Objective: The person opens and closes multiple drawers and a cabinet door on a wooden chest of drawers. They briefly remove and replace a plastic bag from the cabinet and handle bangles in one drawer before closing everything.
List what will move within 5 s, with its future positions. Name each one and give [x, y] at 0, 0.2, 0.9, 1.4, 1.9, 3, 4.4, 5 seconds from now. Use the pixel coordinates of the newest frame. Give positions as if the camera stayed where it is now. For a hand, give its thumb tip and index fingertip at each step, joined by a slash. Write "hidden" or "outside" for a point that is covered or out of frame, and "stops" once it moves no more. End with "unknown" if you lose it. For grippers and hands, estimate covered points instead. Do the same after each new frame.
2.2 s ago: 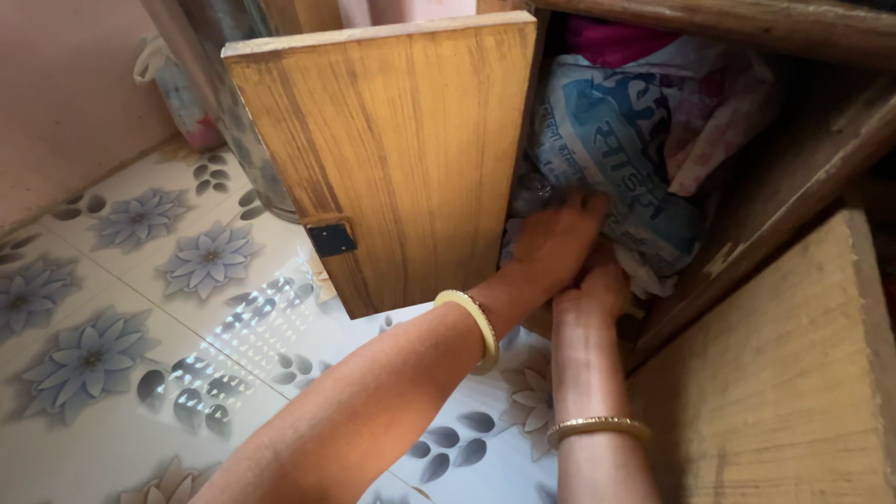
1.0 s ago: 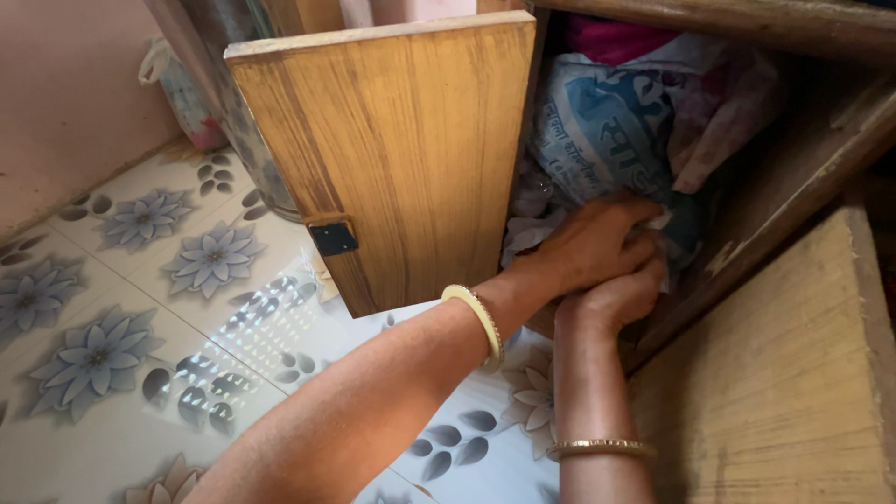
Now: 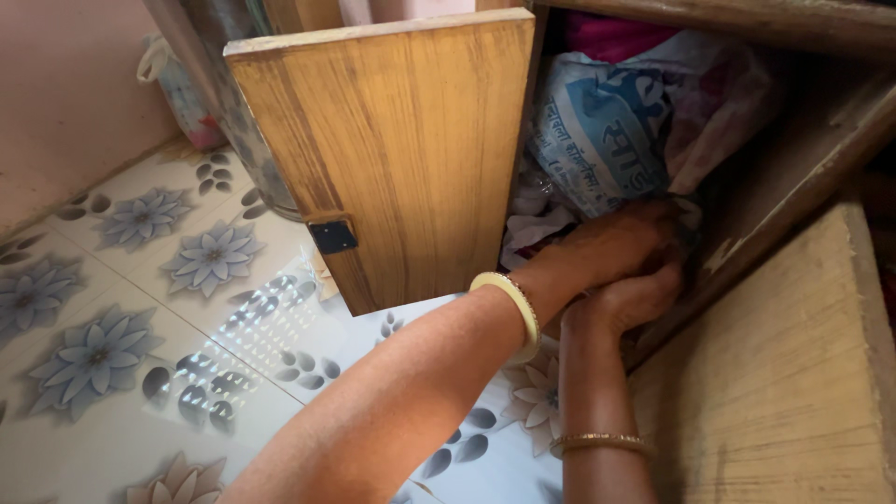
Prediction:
pink and blue printed bag: [644, 129] [647, 129] [672, 142] [654, 147] [662, 149] [659, 145] [676, 187] [588, 295]
left hand: [667, 250]/[689, 233] [667, 248]/[688, 233] [642, 120]/[699, 44] [627, 127]/[654, 94] [620, 121]/[635, 94] [621, 167]/[650, 133] [540, 146]/[537, 145] [486, 178]/[493, 187]
right hand: [677, 250]/[653, 221] [679, 251]/[654, 228] [608, 294]/[628, 283] [584, 334]/[602, 323] [589, 335]/[609, 321] [596, 319]/[614, 303] [652, 314]/[591, 273] [620, 353]/[580, 301]

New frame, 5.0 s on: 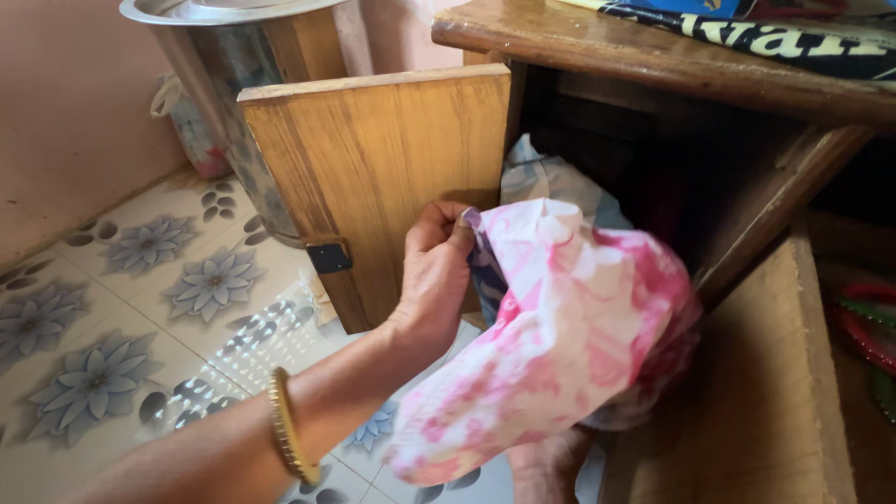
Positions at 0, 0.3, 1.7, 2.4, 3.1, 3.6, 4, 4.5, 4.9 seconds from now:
pink and blue printed bag: [567, 322] [516, 382] [391, 444] [412, 464] [338, 393] [339, 396] [359, 367] [316, 290] [338, 466]
left hand: [470, 213]/[477, 221] [439, 270]/[447, 271] [269, 237]/[287, 254] [315, 336]/[297, 307] [24, 161]/[50, 164] [69, 260]/[137, 195] [213, 312]/[229, 231] [77, 115]/[121, 143] [213, 432]/[209, 431]
right hand: [601, 377]/[563, 327] [565, 413]/[524, 365] [562, 381]/[538, 373] [516, 412]/[525, 400] [613, 340]/[611, 319] [426, 415]/[533, 285] [466, 358]/[459, 346] [488, 249]/[479, 286] [471, 426]/[486, 397]

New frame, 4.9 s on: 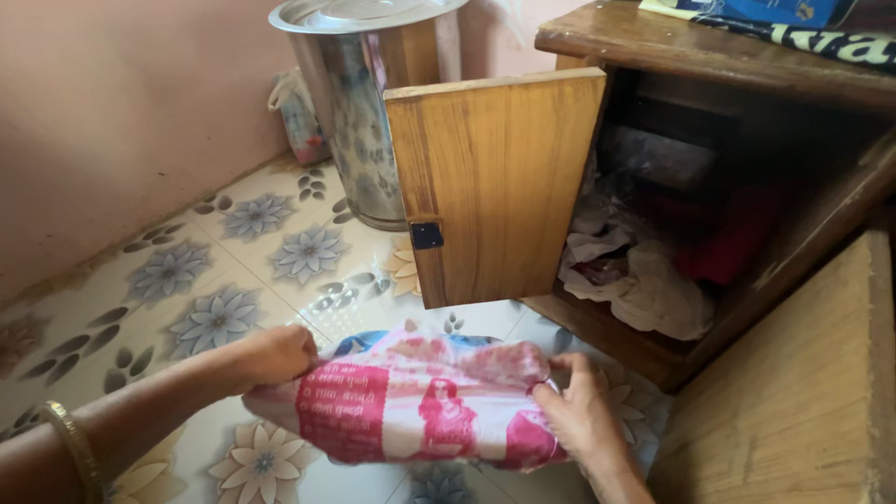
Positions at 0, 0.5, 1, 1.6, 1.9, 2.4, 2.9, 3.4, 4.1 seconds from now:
pink and blue printed bag: [420, 400] [428, 411] [437, 435] [449, 427] [444, 411] [444, 414] [453, 421] [462, 455] [465, 387]
left hand: [323, 360]/[318, 361] [366, 392]/[355, 391] [440, 478]/[465, 420] [432, 429]/[440, 416] [434, 392]/[432, 394] [441, 373]/[424, 356] [449, 411]/[454, 366] [449, 447]/[433, 429] [462, 370]/[461, 375]
right hand: [537, 382]/[551, 361] [493, 438]/[517, 443] [522, 478]/[535, 471] [499, 425]/[536, 462] [468, 438]/[497, 377] [483, 372]/[488, 370] [483, 380]/[487, 386] [502, 390]/[527, 370] [588, 346]/[545, 339]

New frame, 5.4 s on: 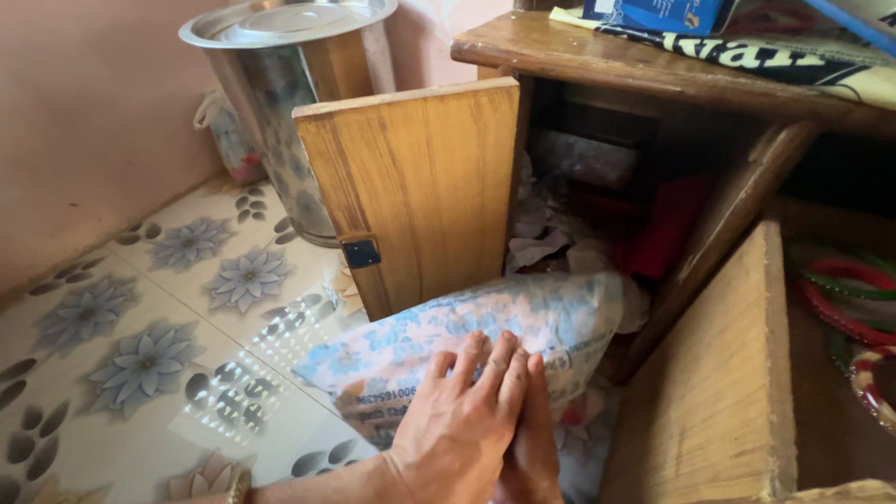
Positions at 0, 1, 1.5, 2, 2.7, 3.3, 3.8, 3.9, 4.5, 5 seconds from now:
pink and blue printed bag: [476, 357] [550, 357] [554, 274] [586, 212] [607, 157] [635, 132] [647, 141] [647, 143] [639, 139] [646, 145]
left hand: [504, 436]/[517, 354] [638, 206]/[641, 139] [630, 160]/[611, 141] [551, 207]/[513, 160] [577, 164]/[532, 165] [601, 86]/[561, 94] [585, 99]/[578, 94] [598, 116]/[575, 91] [596, 122]/[580, 74] [597, 86]/[596, 72]
right hand: [538, 370]/[494, 344] [555, 376]/[546, 368] [573, 295]/[553, 281] [626, 236]/[598, 210] [684, 158]/[655, 129] [627, 172]/[611, 148] [593, 192]/[592, 164] [594, 188]/[595, 161] [598, 205]/[592, 172] [590, 202]/[597, 176]

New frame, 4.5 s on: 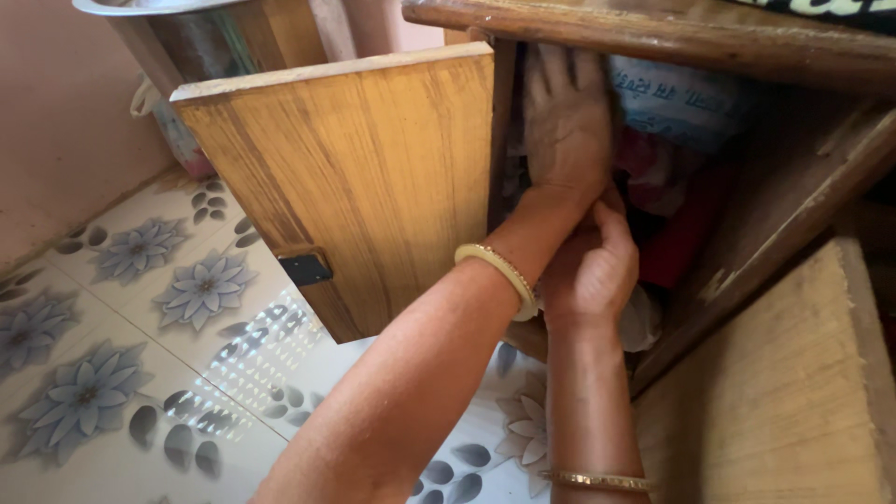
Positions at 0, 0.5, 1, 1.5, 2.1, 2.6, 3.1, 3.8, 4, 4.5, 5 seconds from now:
wooden cabinet door: [361, 186] [361, 186] [361, 186] [361, 186] [361, 186] [361, 186] [361, 186] [367, 231] [366, 251] [419, 263] [493, 277]
left hand: [597, 97]/[577, 32] [596, 51]/[595, 33] [601, 86]/[618, 41] [615, 119]/[647, 50] [570, 213]/[579, 201] [499, 229]/[466, 212] [304, 26]/[279, 13] [275, 70]/[228, 124] [291, 91]/[262, 138] [417, 148]/[398, 189] [480, 213]/[504, 150]
right hand: [602, 206]/[593, 163] [592, 204]/[599, 167] [585, 205]/[593, 169] [578, 219]/[572, 184] [492, 325]/[507, 305] [421, 378]/[427, 343] [451, 389]/[459, 353] [288, 280]/[293, 121] [244, 318]/[278, 160] [305, 337]/[392, 251] [465, 349]/[509, 252]

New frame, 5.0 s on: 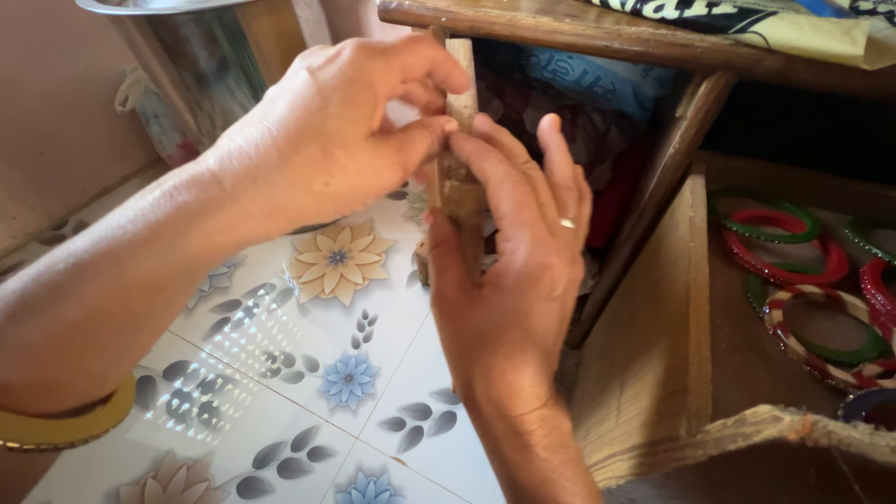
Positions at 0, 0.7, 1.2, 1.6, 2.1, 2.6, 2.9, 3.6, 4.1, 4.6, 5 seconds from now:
wooden cabinet door: [455, 189] [534, 195] [560, 185] [560, 182] [562, 180] [561, 175] stops
left hand: [442, 128]/[455, 94] [537, 153]/[573, 91] [593, 127]/[618, 66] [599, 121]/[617, 76] [611, 112]/[621, 59] [612, 114]/[616, 65] [608, 110]/[622, 56] [608, 110]/[610, 35] [603, 118]/[599, 46] [621, 174]/[634, 132] [724, 168]/[702, 156]
right hand: [437, 217]/[457, 141] [523, 213]/[533, 165] [510, 245]/[569, 178] [507, 267]/[556, 195] [504, 283]/[556, 212] [500, 285]/[548, 221] [501, 283]/[545, 221] [501, 293]/[541, 228] [516, 396]/[509, 379] [675, 465]/[682, 453] [801, 442]/[810, 430]

